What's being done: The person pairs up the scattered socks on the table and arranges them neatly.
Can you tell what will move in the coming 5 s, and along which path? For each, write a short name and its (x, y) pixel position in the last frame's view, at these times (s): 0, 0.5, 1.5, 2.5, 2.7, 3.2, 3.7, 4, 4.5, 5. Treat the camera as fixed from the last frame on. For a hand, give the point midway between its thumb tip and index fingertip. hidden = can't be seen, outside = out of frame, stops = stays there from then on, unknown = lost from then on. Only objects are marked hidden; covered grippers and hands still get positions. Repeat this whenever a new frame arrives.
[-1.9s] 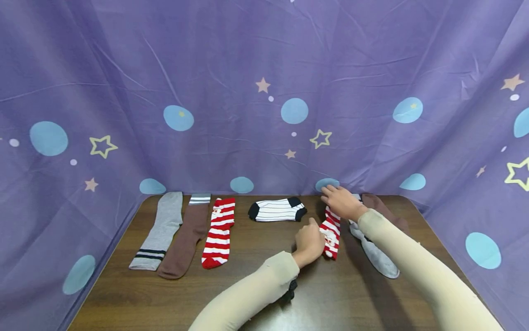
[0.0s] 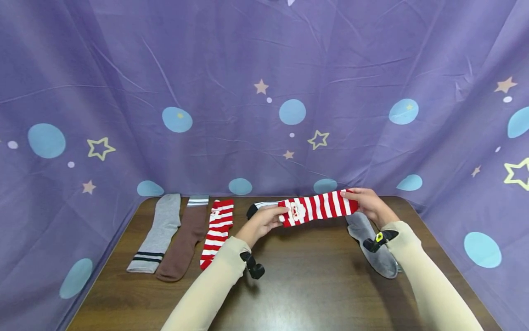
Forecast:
red and white striped Santa sock: (318, 207) (307, 200) (285, 211) (283, 220) (283, 222) (282, 226) (284, 229) (284, 230) (283, 231) (281, 233)
left hand: (282, 209) (264, 199) (242, 205) (242, 212) (242, 214) (242, 218) (244, 220) (244, 221) (243, 222) (239, 224)
right hand: (334, 194) (331, 191) (311, 202) (307, 211) (307, 212) (306, 216) (306, 218) (306, 219) (306, 221) (305, 224)

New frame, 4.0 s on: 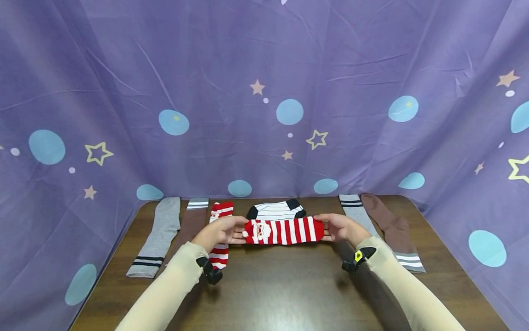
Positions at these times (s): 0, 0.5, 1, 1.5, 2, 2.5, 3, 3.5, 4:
left hand: (243, 223) (243, 224) (239, 226) (240, 227) (237, 228) stops

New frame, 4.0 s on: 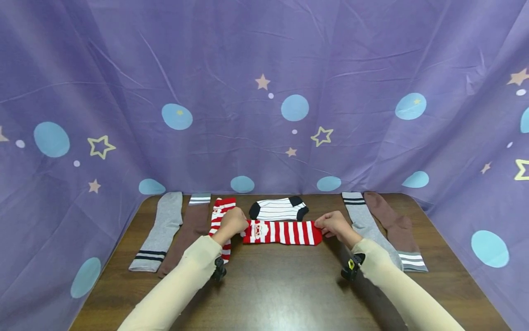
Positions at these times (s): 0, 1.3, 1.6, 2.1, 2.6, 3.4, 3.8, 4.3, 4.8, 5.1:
red and white striped Santa sock: (226, 246) (226, 246) (226, 246) (226, 246) (220, 235) (218, 234) (217, 233) (219, 229) (229, 221) (236, 216)
left hand: (237, 227) (236, 198) (230, 192) (230, 198) (230, 201) (226, 204) (224, 207) (220, 203) (222, 196) (219, 192)
right hand: (309, 226) (301, 211) (285, 212) (252, 237) (232, 247) (220, 258) (221, 259) (227, 253) (239, 246) (253, 236)

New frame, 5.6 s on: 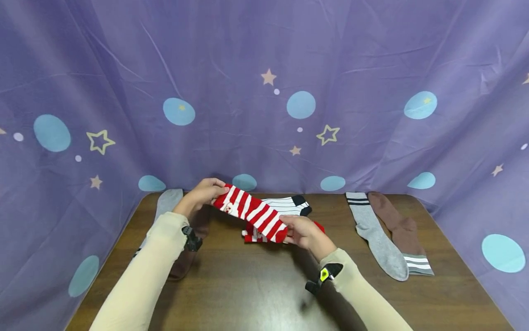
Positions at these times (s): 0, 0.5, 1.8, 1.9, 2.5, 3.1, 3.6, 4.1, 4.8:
red and white striped Santa sock: (252, 211) (253, 207) (268, 207) (269, 208) (271, 213) (280, 209) (284, 200) stops
left hand: (222, 189) (223, 184) (227, 197) (227, 198) (227, 203) (234, 200) (237, 194) (241, 192) (242, 196)
right hand: (271, 219) (274, 221) (299, 207) (299, 207) (300, 212) (312, 207) (315, 194) (317, 193) (319, 192)

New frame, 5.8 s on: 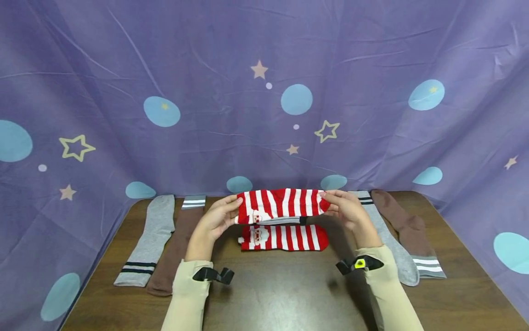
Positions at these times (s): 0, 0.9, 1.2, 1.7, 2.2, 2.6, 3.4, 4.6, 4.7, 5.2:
red and white striped Santa sock: (283, 203) (286, 217) (287, 221) (286, 226) (285, 232) stops
left hand: (237, 200) (239, 212) (240, 217) (241, 220) (241, 223) (241, 224) (241, 227) (240, 226) (237, 223) (269, 213)
right hand: (315, 195) (318, 207) (317, 212) (315, 219) (312, 224) (312, 225) (314, 228) (314, 227) (314, 224) (331, 197)

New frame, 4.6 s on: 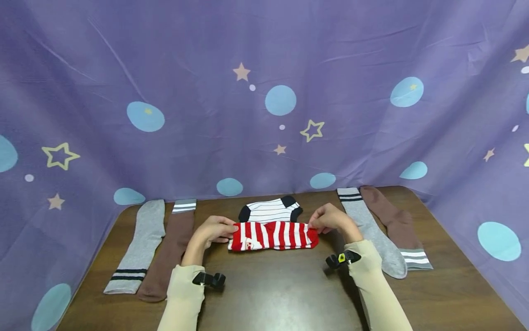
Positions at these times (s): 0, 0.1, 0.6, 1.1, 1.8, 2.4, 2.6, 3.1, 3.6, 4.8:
gray sock with black stripes: (370, 230) (370, 230) (370, 230) (370, 230) (372, 234) (374, 235) (375, 235) (368, 237) (362, 236) (342, 198)
left hand: (231, 228) (228, 225) (259, 214) (330, 240) (357, 247) (359, 246) (358, 246) (355, 245) (345, 237) (318, 211)
right hand: (304, 226) (304, 223) (319, 195) (335, 189) (343, 201) (340, 203) (339, 203) (334, 203) (335, 205) (364, 176)

